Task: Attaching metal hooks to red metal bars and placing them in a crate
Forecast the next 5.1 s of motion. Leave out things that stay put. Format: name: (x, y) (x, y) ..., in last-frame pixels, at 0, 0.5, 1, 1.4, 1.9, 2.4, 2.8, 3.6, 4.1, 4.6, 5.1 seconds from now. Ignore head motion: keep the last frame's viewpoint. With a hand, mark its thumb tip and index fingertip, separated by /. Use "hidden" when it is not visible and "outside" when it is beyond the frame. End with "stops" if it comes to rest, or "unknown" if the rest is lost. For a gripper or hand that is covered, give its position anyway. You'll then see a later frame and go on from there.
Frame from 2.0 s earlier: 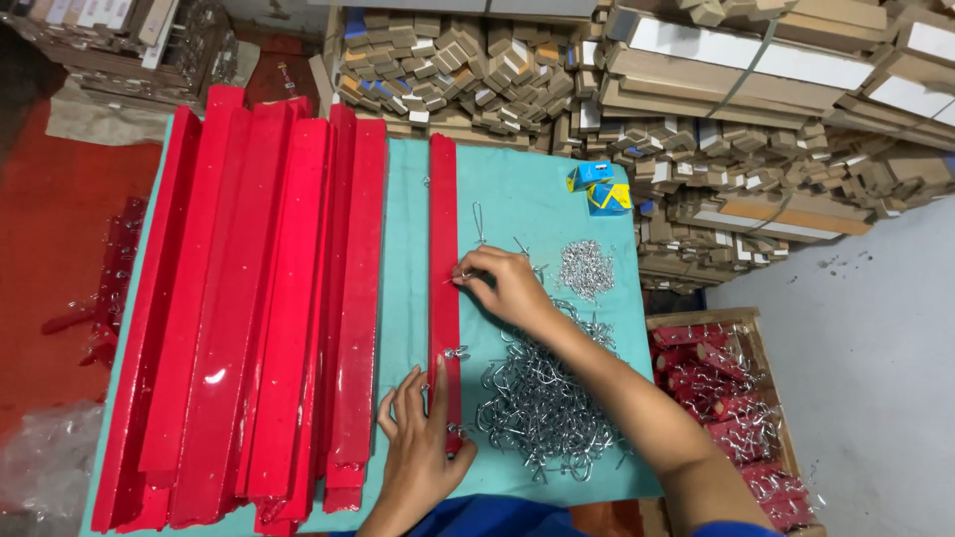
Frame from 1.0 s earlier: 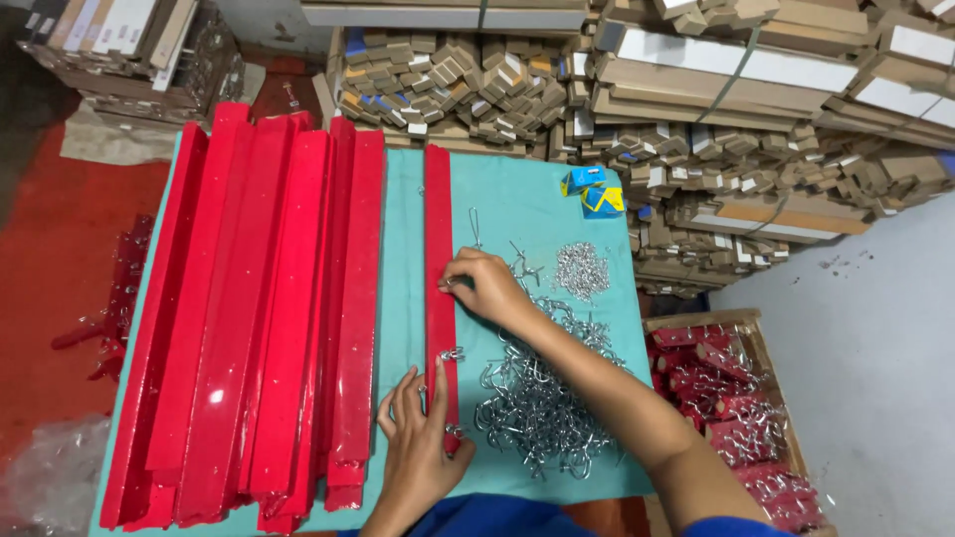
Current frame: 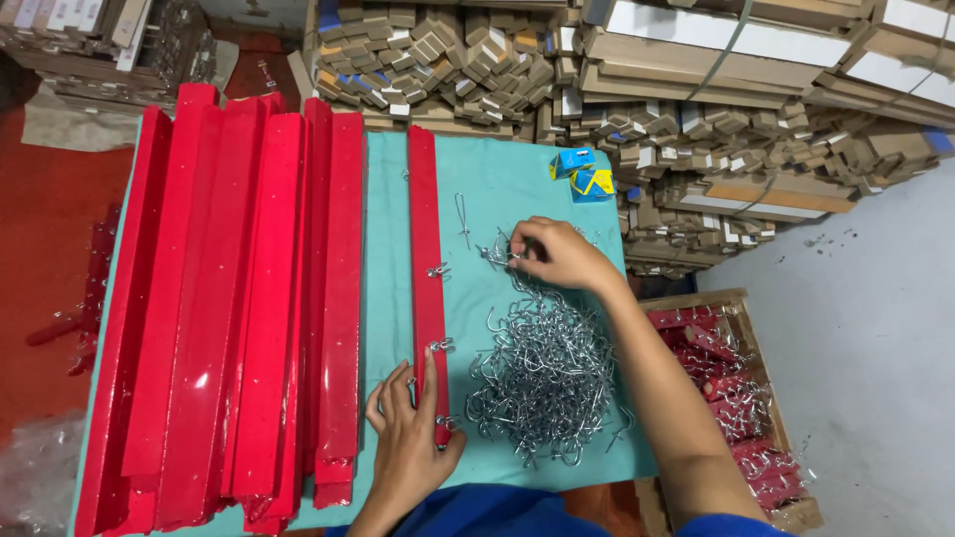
metal hook: (512, 254) (477, 218) (457, 192) (447, 194) (446, 196) (442, 196) (438, 199) (441, 187) (436, 196) stops
right hand: (513, 266)/(518, 256) (476, 239)/(468, 217) (445, 195)/(446, 193) (437, 197)/(439, 194) (438, 198)/(440, 195) (438, 200)/(434, 202) (435, 200)/(430, 203) (426, 204)/(435, 198) (437, 200)/(436, 203) (434, 216)/(448, 201) (474, 196)/(470, 191)

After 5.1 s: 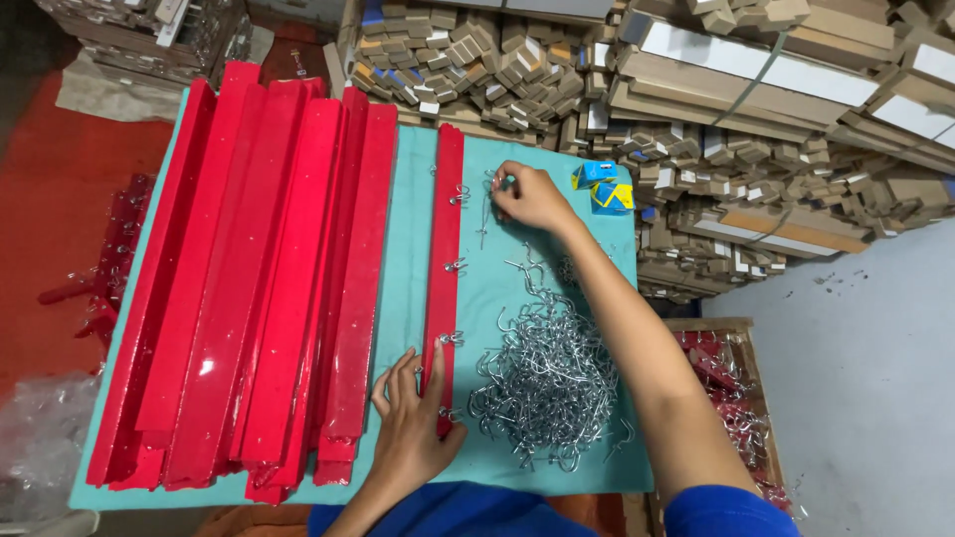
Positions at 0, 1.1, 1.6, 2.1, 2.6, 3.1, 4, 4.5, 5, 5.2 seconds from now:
red bar with hooks: (443, 279) (447, 281) (442, 278) (502, 289) (544, 507) outside (756, 489) (722, 456) (714, 461) (714, 461)
metal hook: (455, 265) (455, 265) (455, 265) (517, 288) outside outside hidden hidden hidden hidden
metal hook: (458, 198) (458, 198) (458, 198) (558, 210) (646, 510) outside hidden hidden hidden hidden
metal hook: (494, 182) (458, 134) (453, 123) (595, 154) (731, 517) outside hidden hidden hidden hidden
left hand: (459, 421)/(440, 345) (453, 421)/(440, 345) (454, 425)/(433, 342) (443, 451)/(400, 352) outside/(417, 512) outside (786, 524)/(789, 512) (764, 465)/(751, 449) (770, 476)/(778, 466) (763, 475)/(781, 467)
right hand: (498, 196)/(495, 192) (452, 143)/(463, 140) (437, 118)/(450, 129) (601, 119)/(588, 134) (752, 485)/(737, 473) outside (866, 494)/(833, 492) (756, 467)/(754, 460) (794, 475)/(803, 466) (794, 454)/(791, 440)

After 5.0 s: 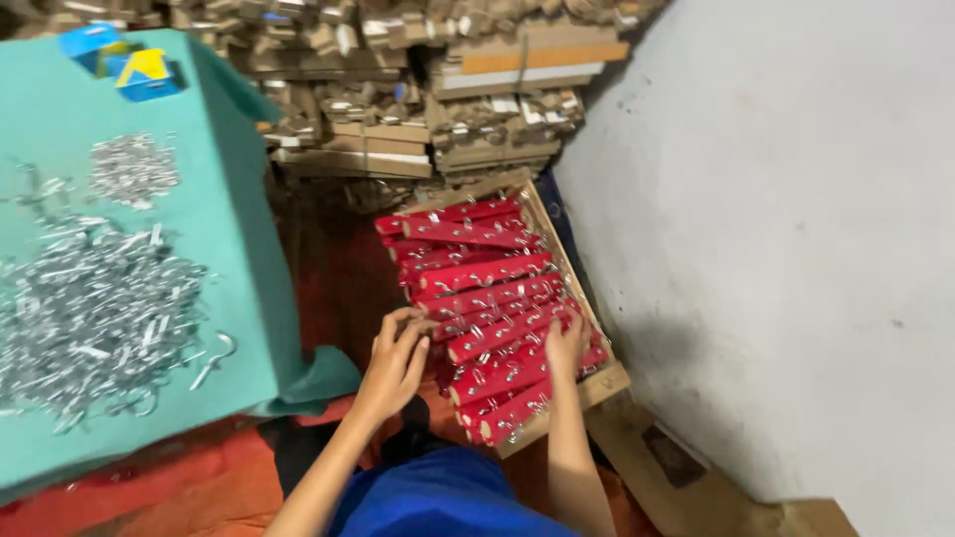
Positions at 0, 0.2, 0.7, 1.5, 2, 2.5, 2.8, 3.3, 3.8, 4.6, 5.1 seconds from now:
small screw eye: hidden hidden hidden hidden hidden hidden hidden hidden (87, 148) outside outside
left hand: (424, 340)/(436, 326) (356, 347)/(375, 331) outside outside outside outside outside outside outside outside outside
right hand: (555, 319)/(568, 307) (506, 302)/(505, 288) (143, 299)/(128, 288) outside outside outside (82, 192)/(101, 169) (131, 186)/(131, 182) (90, 152)/(89, 153) outside outside

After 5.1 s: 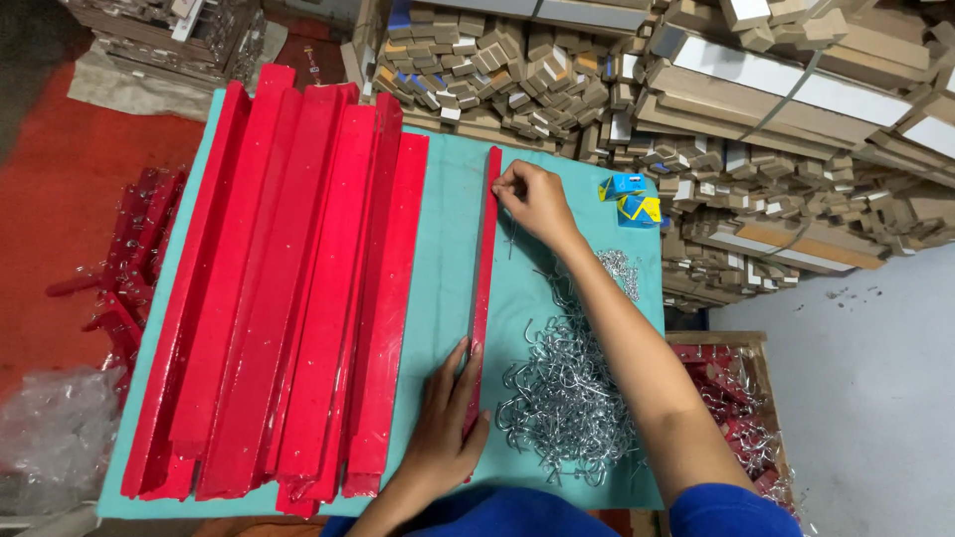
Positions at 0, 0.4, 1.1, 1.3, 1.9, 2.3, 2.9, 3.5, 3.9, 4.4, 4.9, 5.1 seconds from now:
right hand: (497, 190)/(503, 191) (496, 193)/(498, 195) (475, 201)/(489, 190) (487, 196)/(489, 191) (489, 198)/(495, 193) (488, 199)/(497, 189) (486, 204)/(489, 186) (488, 198)/(489, 191) (495, 193)/(512, 204) (503, 198)/(499, 191) stops

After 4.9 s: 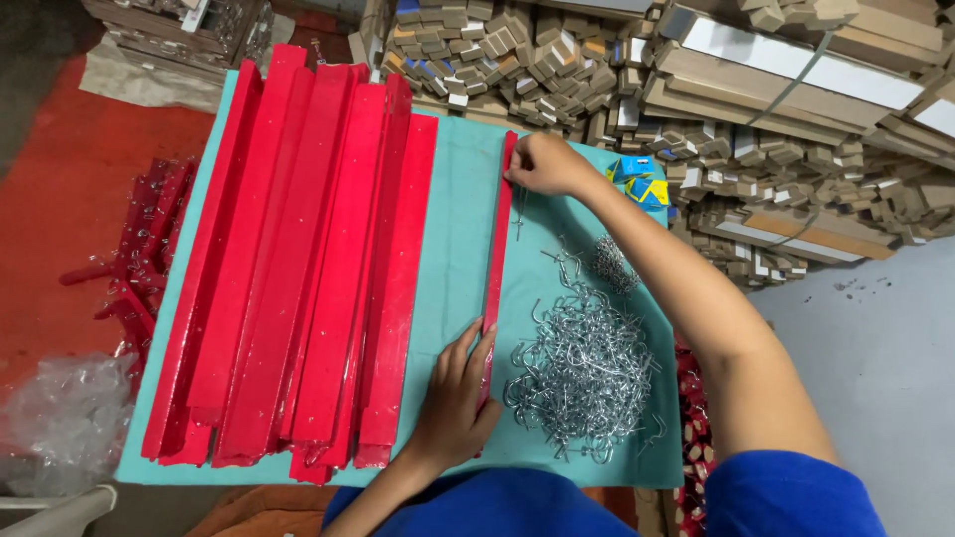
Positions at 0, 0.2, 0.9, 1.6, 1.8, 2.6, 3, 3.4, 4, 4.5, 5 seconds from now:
plain red bar: (492, 291) (492, 291) (494, 291) (494, 293) (493, 291) (493, 292) (494, 291) (493, 293) (495, 251) stops
small screw eye: hidden hidden hidden hidden hidden hidden hidden hidden (616, 258) (611, 268) (595, 263)
left hand: (488, 396)/(496, 332) (488, 396)/(494, 331) (487, 396)/(494, 331) (489, 398)/(496, 332) (488, 396)/(496, 332) (487, 397)/(496, 332) (489, 396)/(497, 331) (491, 393)/(493, 330) (501, 357)/(486, 287) (495, 403)/(475, 333) (492, 394)/(476, 335)
right hand: (509, 175)/(520, 177) (512, 175)/(508, 165) (522, 173)/(502, 171) (520, 174)/(509, 170) (519, 174)/(508, 174) (519, 174)/(510, 173) (507, 176)/(524, 189) (519, 181)/(533, 198) (608, 268)/(613, 266) (614, 270)/(618, 260) (595, 267)/(593, 262)

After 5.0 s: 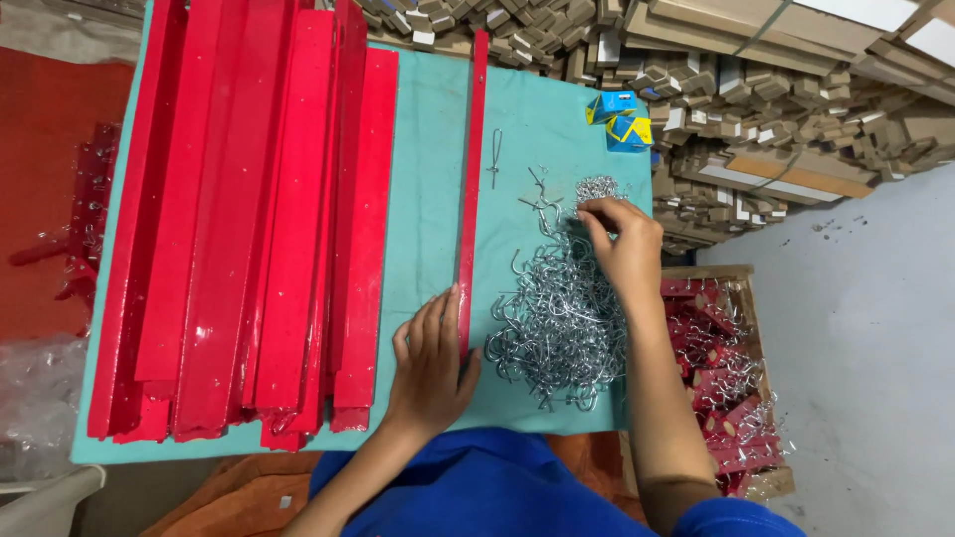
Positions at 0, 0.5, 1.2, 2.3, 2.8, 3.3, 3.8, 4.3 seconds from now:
small screw eye: (580, 210) (468, 282) (462, 292) stops
left hand: (477, 352)/(457, 291) (472, 350)/(455, 291) (461, 353)/(455, 293) (462, 356)/(457, 296) stops
right hand: (580, 215)/(578, 209) (470, 286)/(469, 282) (467, 305)/(469, 290) (460, 291)/(475, 292) (470, 292)/(465, 292) (461, 305)/(476, 302) (460, 293)/(478, 303) (460, 293)/(477, 302)

